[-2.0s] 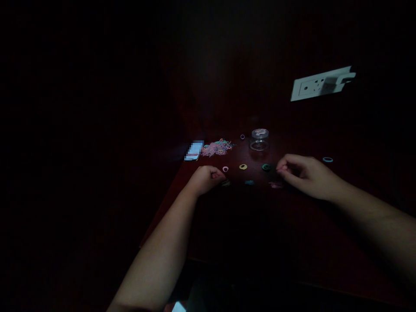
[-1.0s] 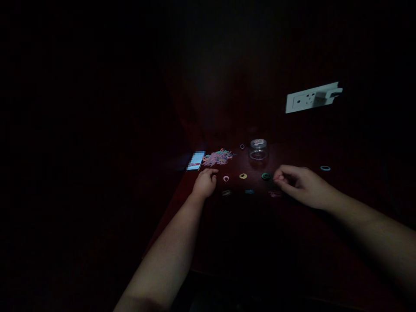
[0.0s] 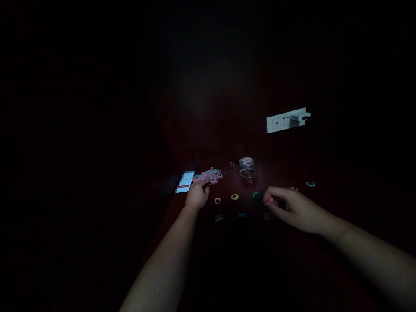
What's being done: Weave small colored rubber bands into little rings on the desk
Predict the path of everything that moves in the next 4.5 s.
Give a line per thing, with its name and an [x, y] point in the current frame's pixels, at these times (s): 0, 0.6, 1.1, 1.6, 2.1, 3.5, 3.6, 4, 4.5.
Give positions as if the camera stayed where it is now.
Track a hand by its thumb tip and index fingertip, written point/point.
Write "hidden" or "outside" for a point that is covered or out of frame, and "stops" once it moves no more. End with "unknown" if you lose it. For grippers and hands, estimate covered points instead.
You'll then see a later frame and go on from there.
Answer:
small purple rubber band: hidden hidden [211, 190] hidden hidden hidden hidden hidden [259, 205]
left hand: [208, 187]/[210, 181] [207, 186]/[208, 186] [207, 187]/[208, 187] [208, 184]/[208, 186] [214, 185]/[215, 186] [257, 210]/[258, 210] [256, 210]/[257, 210] stops

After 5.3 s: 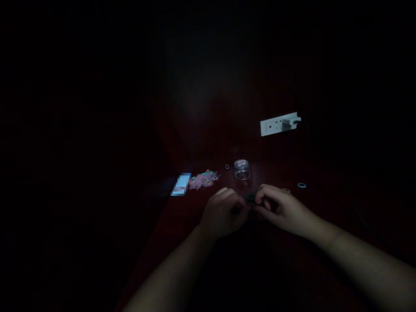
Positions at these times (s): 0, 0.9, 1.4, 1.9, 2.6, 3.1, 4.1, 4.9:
left hand: [248, 208]/[244, 209] [249, 210]/[246, 211] [249, 214]/[247, 214] [247, 213]/[245, 213] [249, 214]/[247, 214] [254, 216]/[250, 211] stops
right hand: [259, 208]/[259, 206] [257, 207]/[256, 210] [259, 203]/[260, 208] [260, 206]/[259, 210] [258, 215]/[257, 214] [257, 214]/[258, 216] [260, 212]/[259, 211] [261, 210]/[258, 210]

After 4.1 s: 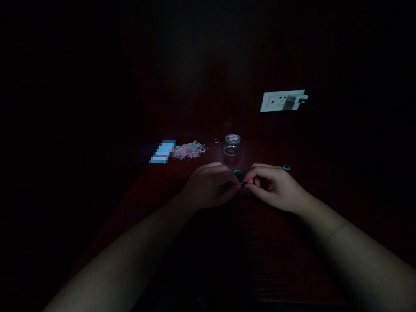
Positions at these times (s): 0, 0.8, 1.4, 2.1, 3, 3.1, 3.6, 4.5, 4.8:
small purple rubber band: [242, 185] [244, 183] [260, 174] [271, 183] hidden hidden hidden hidden hidden
left hand: [238, 186]/[236, 186] [240, 187]/[237, 187] [238, 185]/[236, 186] [235, 186]/[235, 187] [236, 186]/[235, 187] [236, 186]/[235, 186] [211, 163]/[210, 165] [184, 163]/[187, 159] [186, 164]/[190, 161]
right hand: [247, 187]/[245, 186] [248, 186]/[245, 185] [264, 174]/[264, 178] [277, 185]/[275, 187] [270, 190]/[266, 188] [270, 188]/[267, 189] [269, 189]/[266, 189] [266, 163]/[268, 169] [265, 164]/[266, 170]

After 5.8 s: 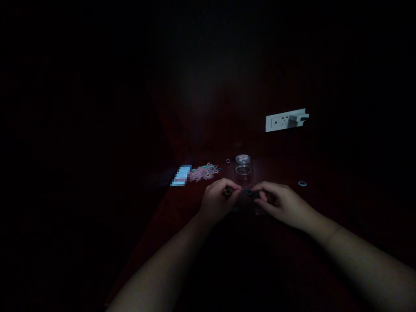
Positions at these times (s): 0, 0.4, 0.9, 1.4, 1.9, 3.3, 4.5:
small purple rubber band: [225, 187] [250, 195] [251, 197] [258, 197] [254, 203] [261, 194] [262, 196]
left hand: [239, 191]/[237, 190] [246, 198]/[244, 197] [246, 198]/[245, 198] [249, 204]/[248, 198] [251, 203]/[253, 202] [257, 195]/[256, 197] [260, 197]/[260, 198]
right hand: [256, 200]/[252, 195] [255, 198]/[250, 195] [257, 198]/[256, 201] [262, 199]/[263, 203] [258, 204]/[257, 209] [266, 198]/[268, 200] [259, 196]/[264, 196]

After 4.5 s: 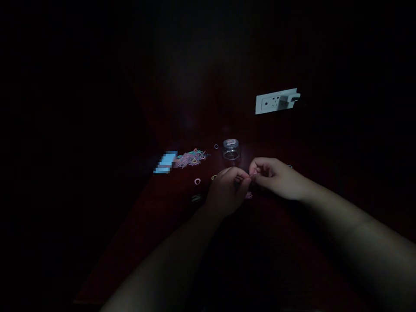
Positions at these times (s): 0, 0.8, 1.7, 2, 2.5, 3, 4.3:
small purple rubber band: [251, 179] [255, 179] [275, 188] hidden hidden hidden hidden
right hand: [247, 179]/[253, 179] [258, 180]/[261, 180] [275, 188]/[276, 188] [278, 188]/[274, 183] [273, 191]/[270, 190] [272, 189]/[270, 191] [272, 159]/[274, 171]

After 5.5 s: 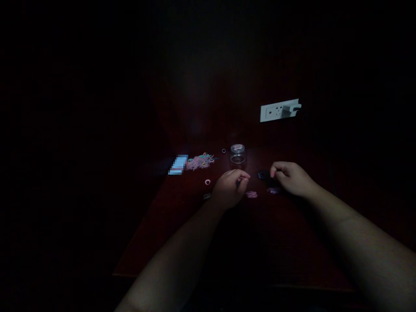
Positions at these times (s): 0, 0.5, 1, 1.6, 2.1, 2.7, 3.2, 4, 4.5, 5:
small pink rubber band: hidden hidden hidden hidden hidden [218, 173] [242, 184] [246, 185] stops
left hand: [246, 180]/[249, 179] [245, 179]/[248, 178] [230, 171]/[234, 170] [194, 176]/[196, 171] [196, 171]/[197, 168] [217, 172]/[216, 172] [238, 186]/[236, 181] [241, 186]/[240, 182] stops
right hand: [276, 175]/[272, 178] [275, 175]/[271, 178] [275, 175]/[272, 178] [273, 175]/[272, 179] [272, 176]/[271, 180] [270, 177]/[268, 181] [250, 188]/[247, 185] [250, 183]/[251, 188] [252, 183]/[252, 187] [251, 188]/[252, 190]

